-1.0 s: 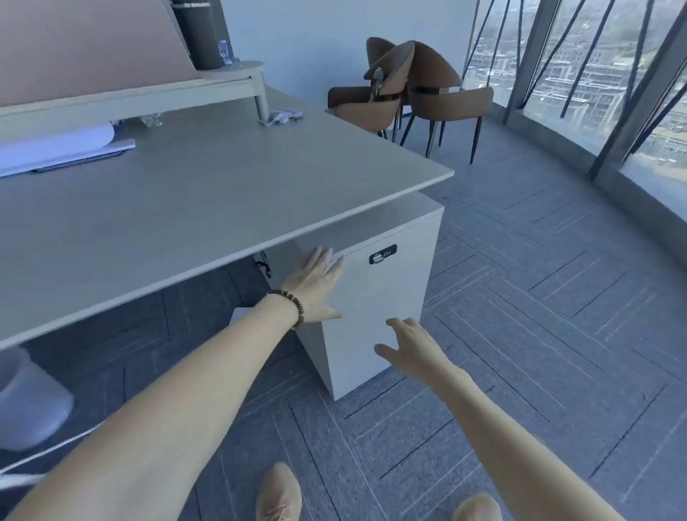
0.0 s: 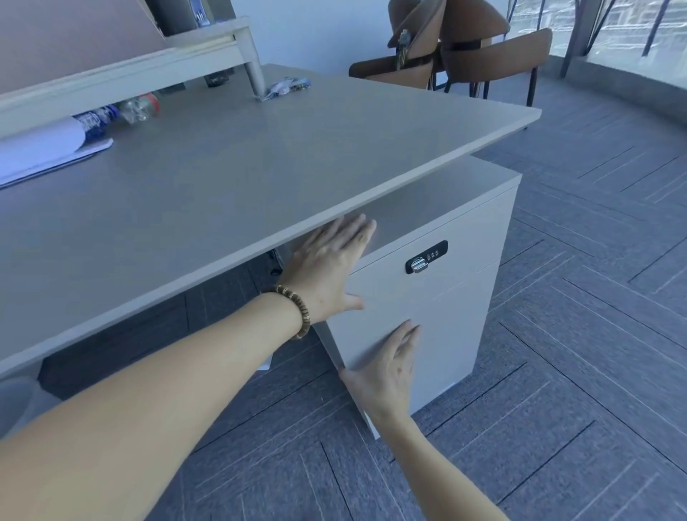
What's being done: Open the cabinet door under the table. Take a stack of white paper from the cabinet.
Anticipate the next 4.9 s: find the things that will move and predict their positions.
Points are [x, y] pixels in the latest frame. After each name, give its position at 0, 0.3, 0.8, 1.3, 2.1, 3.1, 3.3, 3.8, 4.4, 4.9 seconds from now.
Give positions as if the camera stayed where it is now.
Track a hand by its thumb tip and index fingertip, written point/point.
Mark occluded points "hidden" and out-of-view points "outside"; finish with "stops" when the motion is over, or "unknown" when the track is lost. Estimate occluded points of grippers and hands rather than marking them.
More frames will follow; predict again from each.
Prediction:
white cabinet door: [424, 344] [439, 348] [468, 365] [518, 390] [551, 359] [602, 363] stops
stack of white paper: hidden hidden [394, 360] [394, 360] [394, 360] [394, 360] [394, 360] [395, 354] [395, 357] [406, 373]
left hand: [369, 299]/[372, 214] [369, 301]/[372, 215] [369, 304]/[372, 215] [368, 303]/[369, 216] [367, 302]/[370, 215] [425, 401]/[416, 397] [423, 412]/[404, 420] [396, 406]/[391, 414] [390, 410]/[384, 416] [406, 421]/[399, 426]
right hand: [336, 363]/[413, 321] [356, 387]/[432, 333] [445, 461]/[465, 370] [603, 486]/[559, 390] [590, 407]/[654, 340] [476, 391]/[484, 369] [456, 385]/[466, 374] [439, 379]/[449, 370] [444, 374]/[448, 377] [444, 383]/[453, 387]

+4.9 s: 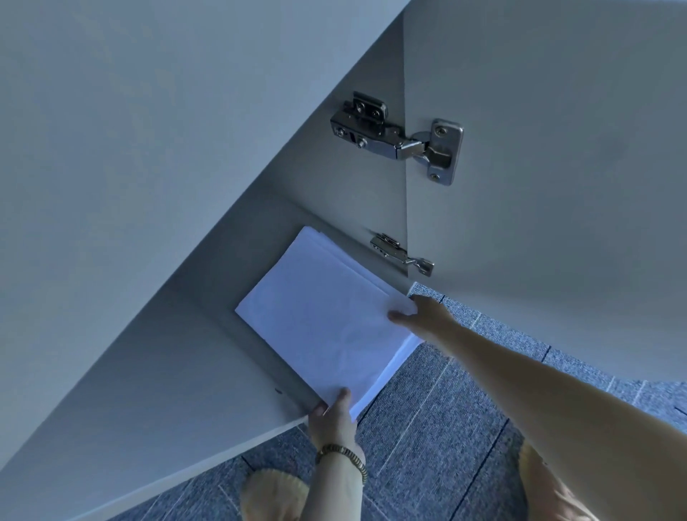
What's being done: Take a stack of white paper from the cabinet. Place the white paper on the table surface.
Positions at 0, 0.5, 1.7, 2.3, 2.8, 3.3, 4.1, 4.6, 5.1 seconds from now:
stack of white paper: [330, 319] [354, 344] hidden hidden hidden hidden hidden hidden hidden
left hand: [348, 391]/[341, 398] [351, 381]/[362, 384] unknown
right hand: [387, 312]/[402, 306] [381, 328]/[398, 331] unknown

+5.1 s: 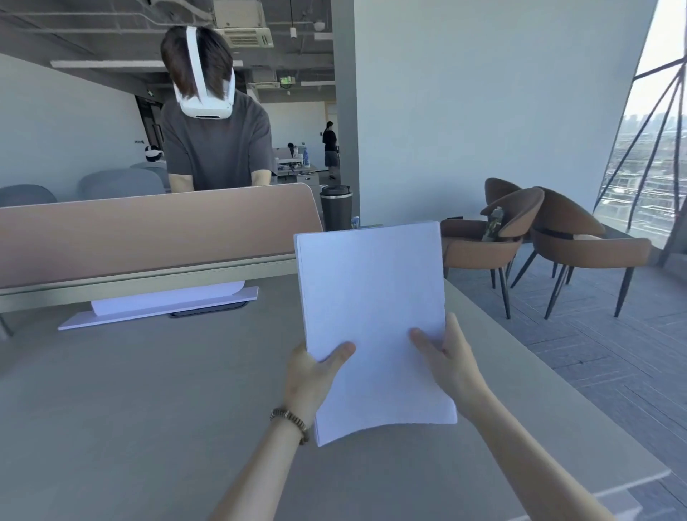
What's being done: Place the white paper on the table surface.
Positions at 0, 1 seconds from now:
stack of white paper: [376, 328] [436, 336]
left hand: [353, 345]/[347, 336] [411, 325]/[386, 318]
right hand: [414, 330]/[420, 322] [452, 325]/[462, 325]

